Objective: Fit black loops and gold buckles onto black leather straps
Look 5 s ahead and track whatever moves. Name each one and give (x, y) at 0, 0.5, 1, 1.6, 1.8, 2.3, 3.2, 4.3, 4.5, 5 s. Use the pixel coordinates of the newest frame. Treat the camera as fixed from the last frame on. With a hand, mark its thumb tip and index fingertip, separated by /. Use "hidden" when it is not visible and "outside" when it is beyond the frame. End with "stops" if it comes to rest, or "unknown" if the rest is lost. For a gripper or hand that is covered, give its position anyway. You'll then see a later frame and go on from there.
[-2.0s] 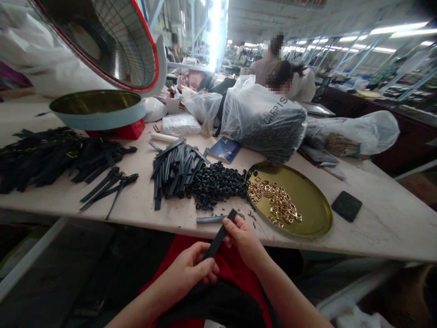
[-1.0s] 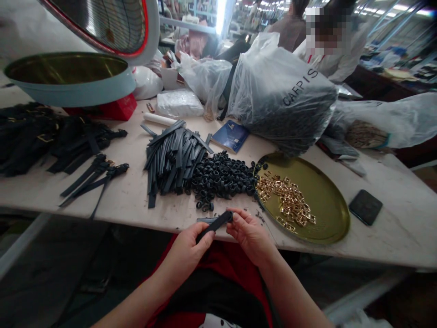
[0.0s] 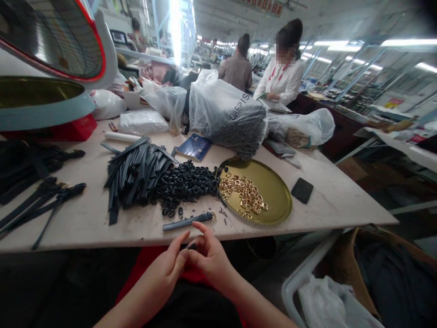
black leather strap: (189, 245) (190, 230) (188, 233) (182, 259) (182, 258) (186, 251) (192, 262) (186, 236) (185, 238) (181, 246)
gold buckle: hidden hidden hidden (189, 249) (192, 247) (193, 240) (187, 263) hidden hidden hidden
left hand: (188, 252)/(190, 234) (193, 232)/(194, 224) (191, 228)/(194, 236) (191, 256)/(198, 262) (190, 258)/(195, 264) (189, 254)/(191, 253) (193, 264)/(186, 275) (192, 234)/(188, 243) (190, 238)/(187, 247) (188, 246)/(186, 254)
right hand: (190, 251)/(195, 223) (215, 206)/(214, 207) (227, 192)/(229, 193) (190, 251)/(194, 249) (193, 245)/(196, 246) (194, 239)/(197, 241) (195, 262)/(194, 267) (217, 195)/(220, 195) (215, 194)/(219, 192) (218, 196)/(220, 195)

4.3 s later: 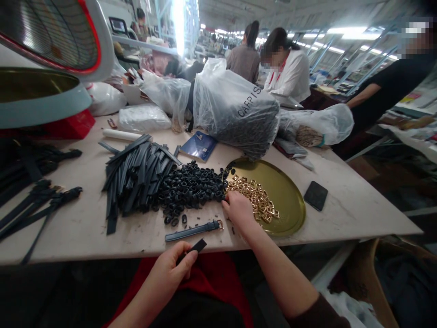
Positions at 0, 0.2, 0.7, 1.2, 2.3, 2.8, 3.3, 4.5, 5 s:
black leather strap: (191, 251) (190, 255) (187, 268) (185, 256) (187, 248) (189, 276) (193, 270) (186, 317) (188, 305)
gold buckle: hidden hidden hidden hidden hidden hidden hidden (199, 303) (206, 290)
small black loop: hidden hidden hidden hidden (215, 226) (204, 265) hidden (192, 314) (188, 304)
left hand: (198, 251)/(194, 260) (197, 256)/(193, 264) (194, 269)/(192, 277) (191, 257)/(191, 264) (193, 250)/(196, 253) (197, 276)/(197, 286) (199, 273)/(204, 277) (192, 318)/(191, 312) (193, 311)/(192, 303)
right hand: (225, 201)/(228, 201) (222, 200)/(227, 198) (226, 202)/(228, 200) (230, 202)/(227, 200) (214, 232)/(213, 224) (206, 263)/(203, 256) (197, 268)/(197, 261) (196, 318)/(199, 316) (191, 295)/(197, 287)

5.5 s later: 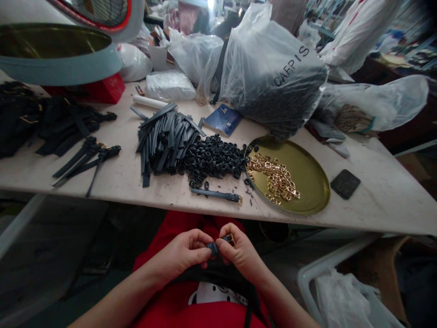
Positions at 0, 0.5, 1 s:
black leather strap: (213, 248) (218, 262) (216, 291)
small black loop: (214, 248) (214, 262) hidden
left hand: (214, 252)/(212, 248) (216, 268)/(213, 267) (219, 293)/(215, 287)
right hand: (215, 242)/(221, 241) (217, 260)/(219, 261) (220, 291)/(215, 290)

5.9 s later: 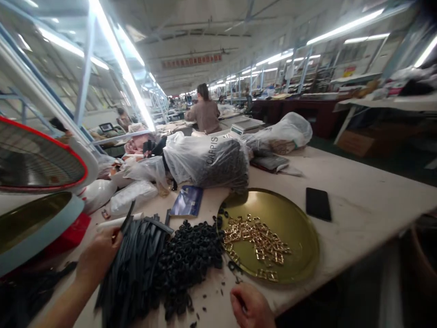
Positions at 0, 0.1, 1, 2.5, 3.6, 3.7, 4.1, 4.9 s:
black leather strap: (127, 219) (157, 247) (194, 297) (207, 322) outside outside outside outside
gold buckle: hidden hidden hidden (229, 253) outside outside outside outside
left hand: (123, 233)/(125, 230) (151, 256)/(155, 249) (201, 278)/(206, 280) (205, 326)/outside outside outside outside outside
right hand: (231, 294)/(231, 299) (237, 286)/(227, 294) (218, 230)/(221, 233) (234, 254)/(238, 258) outside outside outside outside

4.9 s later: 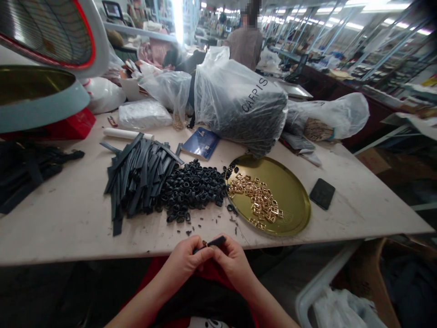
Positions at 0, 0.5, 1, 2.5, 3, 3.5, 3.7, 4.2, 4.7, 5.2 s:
black leather strap: (210, 244) (199, 239) (204, 260) (206, 276) (209, 283) (204, 242) stops
black leather strap: hidden hidden hidden hidden hidden hidden hidden (208, 269) (172, 295) (173, 242)
gold buckle: (205, 244) hidden hidden (222, 273) (224, 279) hidden hidden hidden hidden hidden
small black loop: hidden hidden (207, 262) (207, 278) (210, 286) (217, 234) stops
small black loop: hidden hidden hidden hidden hidden hidden hidden hidden (221, 204) (216, 211)
left hand: (213, 249)/(204, 255) (203, 239)/(202, 251) (206, 265)/(204, 278) (208, 290)/(213, 272) (210, 293)/(208, 311) (172, 200)/(172, 198) (156, 191)/(154, 193) outside/(197, 298) (193, 263)/(199, 260) (180, 222)/(185, 220)
right hand: (211, 247)/(214, 253) (222, 212)/(222, 215) (209, 263)/(208, 253) (214, 276)/(210, 277) (217, 285)/(209, 275) (221, 227)/(223, 221) (222, 230)/(224, 223) (221, 231)/(223, 238) (220, 208)/(220, 206) (213, 212)/(217, 213)

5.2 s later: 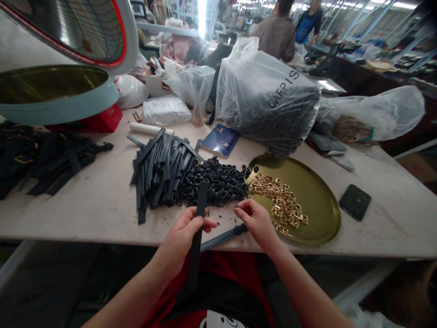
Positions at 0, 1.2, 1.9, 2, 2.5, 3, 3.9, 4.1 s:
black leather strap: (197, 235) (225, 302) (226, 250) (223, 247) (226, 257) (232, 260) (236, 233) (231, 242)
gold buckle: hidden hidden hidden hidden hidden hidden (245, 216) (241, 224)
small black loop: (237, 209) (249, 254) (244, 241) (244, 240) (239, 249) hidden hidden hidden
left hand: (204, 217)/(208, 215) (227, 305)/(226, 312) (228, 252)/(220, 262) (225, 249)/(218, 260) (225, 260)/(219, 272) (230, 267)/(230, 255) (237, 231)/(235, 242) (235, 238)/(232, 250)
right hand: (234, 209)/(238, 211) (251, 250)/(247, 248) (249, 242)/(246, 236) (247, 239)/(244, 233) (240, 249)/(234, 240) (232, 267)/(233, 258) (250, 215)/(245, 216) (248, 231)/(237, 229)

